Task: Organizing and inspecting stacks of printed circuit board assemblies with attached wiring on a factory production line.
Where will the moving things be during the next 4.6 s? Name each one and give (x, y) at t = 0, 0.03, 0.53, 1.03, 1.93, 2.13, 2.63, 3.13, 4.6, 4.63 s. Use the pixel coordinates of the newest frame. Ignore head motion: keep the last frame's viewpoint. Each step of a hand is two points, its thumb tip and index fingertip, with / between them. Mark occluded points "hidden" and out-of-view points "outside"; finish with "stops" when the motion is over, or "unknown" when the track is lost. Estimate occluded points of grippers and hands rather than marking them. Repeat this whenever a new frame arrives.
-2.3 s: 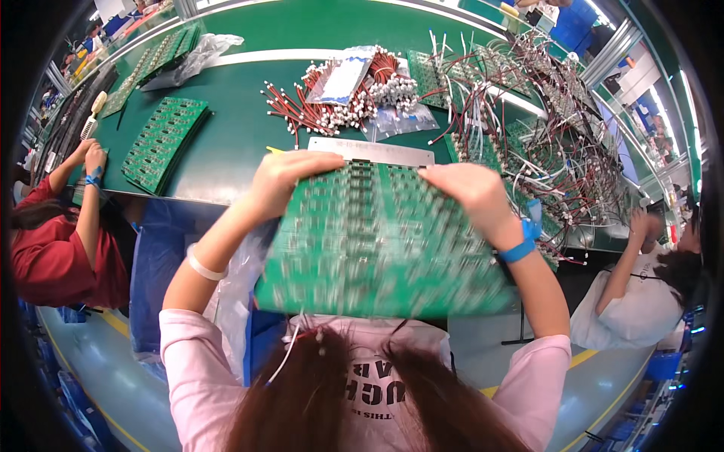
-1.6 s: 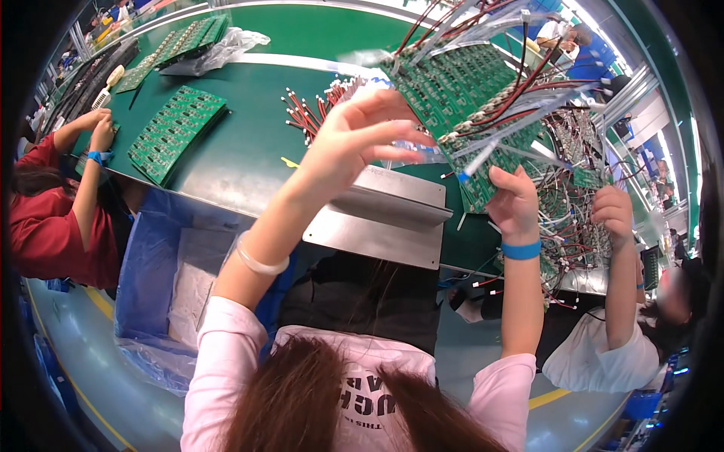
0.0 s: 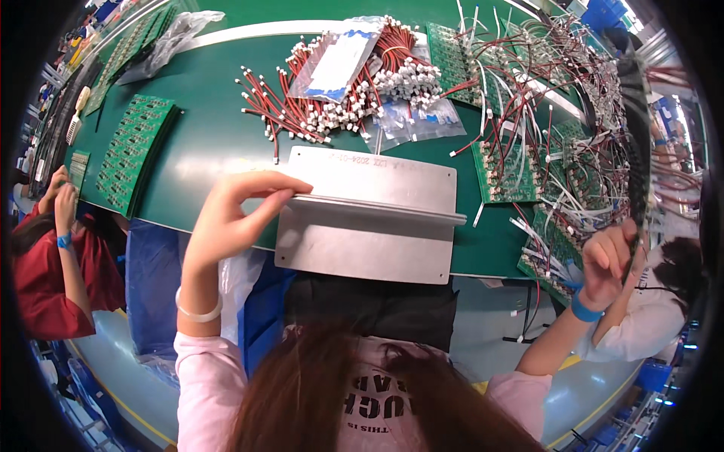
green circuit board panel with wires: (641, 169) (639, 171) (643, 174) (489, 149) (423, 189) (420, 196) (421, 186) (419, 139) (484, 167) (466, 151)
wired circuit board panel section: hidden hidden hidden hidden hidden hidden hidden hidden (194, 164) (175, 166)
left hand: (286, 196)/(304, 190) (280, 198)/(299, 191) (285, 221)/(318, 210) (325, 43)/(416, 75) (371, 183)/(365, 178) (366, 187)/(365, 175) (368, 242)/(348, 181) (218, 140)/(340, 136) (123, 172)/(152, 128) (115, 185)/(138, 135)
right hand: (638, 241)/(629, 238) (640, 246)/(631, 245) (632, 256)/(628, 198) (540, 282)/(553, 202) (504, 201)/(504, 222) (498, 200)/(506, 224) (505, 232)/(504, 212) (537, 167)/(521, 135) (566, 142)/(540, 113) (562, 127)/(531, 99)

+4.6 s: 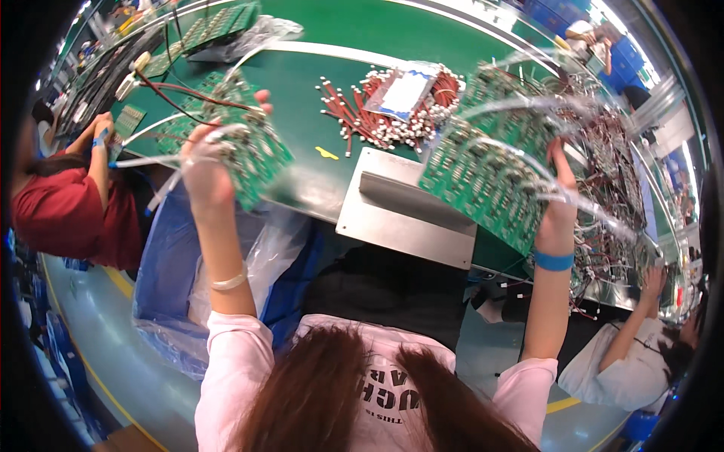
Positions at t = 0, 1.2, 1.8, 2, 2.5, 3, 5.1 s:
green circuit board panel with wires: (492, 169) (412, 207) (447, 241) (476, 268) (551, 235) (549, 219) (576, 270)
wired circuit board panel section: (243, 141) (283, 139) stops
small wired circuit board section: hidden hidden hidden (424, 256) (420, 154) (409, 165) hidden
left hand: (217, 124)/(247, 95) (347, 98)/(403, 168) (400, 197)/(413, 198) (410, 194)/(427, 214) (410, 153)/(415, 141) (398, 153)/(412, 140) (334, 99)/(346, 81)
right hand: (559, 154)/(540, 137) (512, 179)/(482, 193) (524, 221)/(515, 261) (506, 223)/(482, 224) (585, 226)/(569, 213) (594, 224)/(584, 210) (574, 301)/(579, 289)

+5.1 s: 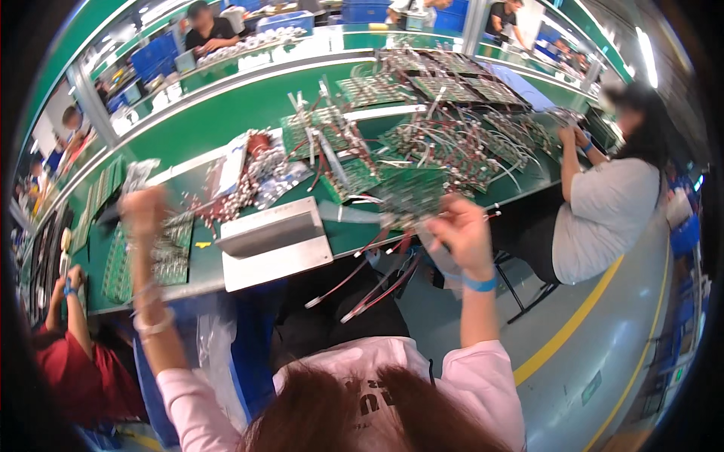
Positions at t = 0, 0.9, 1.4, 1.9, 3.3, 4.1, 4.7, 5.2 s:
green circuit board panel with wires: (413, 194) (316, 262) (323, 254) (315, 277) (285, 209) (343, 186) (355, 203) (411, 159)
small wired circuit board section: hidden hidden hidden hidden hidden hidden (330, 172) (312, 190)
left hand: (159, 219)/(160, 202) (294, 249)/(316, 257) (315, 253)/(322, 249) (319, 269)/(322, 276) (222, 183)/(248, 170) (193, 130)/(200, 154) (276, 123)/(296, 155) (311, 194)/(317, 191)
right hand: (435, 219)/(434, 206) (335, 233)/(321, 253) (333, 229)/(334, 248) (324, 249)/(319, 265) (286, 240)/(281, 212) (328, 187)/(320, 190) (329, 217)/(343, 196) (390, 165)/(382, 171)

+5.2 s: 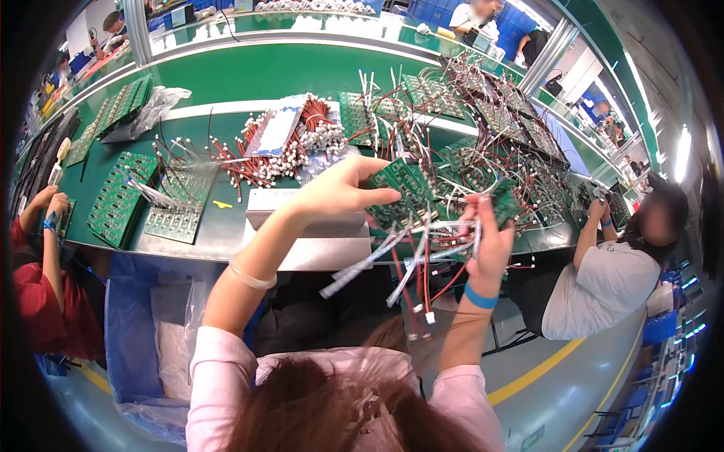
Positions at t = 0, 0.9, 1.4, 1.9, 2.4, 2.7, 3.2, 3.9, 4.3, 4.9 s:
green circuit board panel with wires: (501, 203) (467, 200) (464, 218) (492, 213) (496, 216) (494, 223) (480, 221) (599, 132) (467, 121) (592, 226)
small wired circuit board section: (402, 194) (415, 204) (416, 224) (438, 228) (449, 222) (446, 244) (434, 247) (371, 42) (442, 110) (489, 96)
left hand: (402, 199)/(403, 196) (409, 192)/(421, 213) (415, 219)/(425, 235) (439, 189)/(449, 215) (449, 194)/(442, 214) (460, 219)/(451, 232) (443, 220)/(438, 231) (373, 29)/(386, 33) (450, 103)/(452, 103) (495, 104)/(493, 107)
right hand: (482, 201)/(470, 202) (438, 205)/(443, 202) (439, 228)/(440, 216) (458, 221)/(461, 215) (465, 219)/(467, 210) (468, 231)/(469, 221) (460, 226)/(463, 225) (609, 132)/(602, 129) (477, 111)/(474, 115) (588, 211)/(587, 210)

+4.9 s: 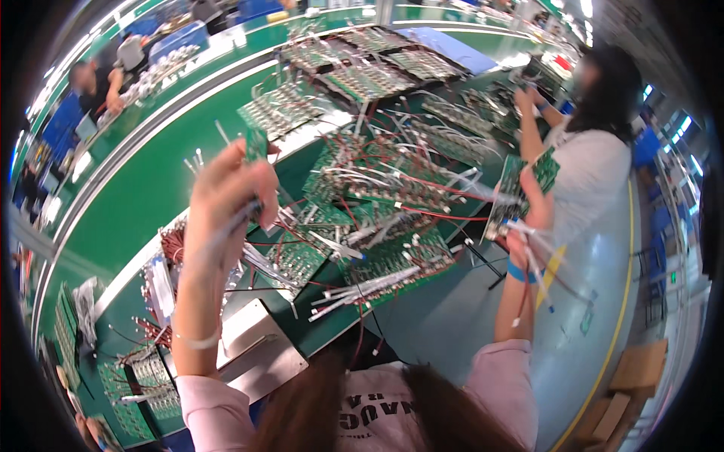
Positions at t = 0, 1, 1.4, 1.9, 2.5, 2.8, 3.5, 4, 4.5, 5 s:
green circuit board panel with wires: (526, 186) (391, 339) (394, 348) (380, 349) (374, 345) (444, 304) (439, 277) (411, 338) (395, 354) (389, 358)
small wired circuit board section: (257, 164) (331, 360) (355, 357) (342, 362) (336, 358) (328, 358) (330, 356) (342, 357) (351, 365) (346, 367)
left hand: (268, 173)/(276, 167) (342, 362)/(336, 347) (357, 355)/(354, 349) (339, 361)/(337, 358) (338, 354)/(337, 349) (331, 353)/(328, 351) (327, 345)/(325, 345) (343, 350)/(340, 349) (357, 360)/(352, 359) (357, 365)/(352, 356)
right hand: (511, 170)/(510, 164) (360, 349)/(372, 345) (371, 352)/(375, 346) (354, 359)/(356, 352) (351, 353)/(353, 348) (433, 304)/(428, 302) (429, 273)/(427, 278) (388, 350)/(385, 340) (371, 362)/(373, 357) (367, 364)/(369, 362)

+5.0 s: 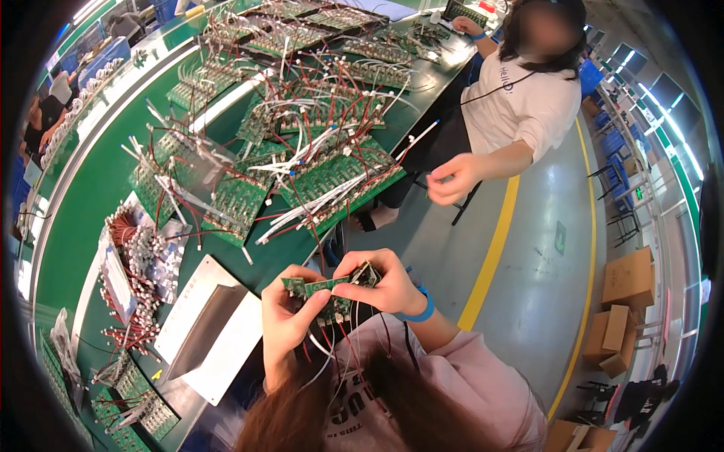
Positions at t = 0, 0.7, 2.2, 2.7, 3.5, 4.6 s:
green circuit board panel with wires: (363, 277) (366, 276) (433, 248) (379, 230) (386, 236) (356, 263)
small wired circuit board section: (318, 298) (320, 300) (267, 269) (328, 246) (340, 256) (324, 289)
left hand: (329, 292)/(321, 283) (327, 292)/(325, 291) (249, 262)/(251, 250) (338, 237)/(335, 217) (341, 252)/(336, 232) (320, 284)/(306, 280)
right hand: (341, 290)/(342, 286) (342, 291)/(343, 287) (429, 250)/(423, 265) (358, 256)/(355, 232) (365, 247)/(365, 236) (345, 268)/(346, 262)

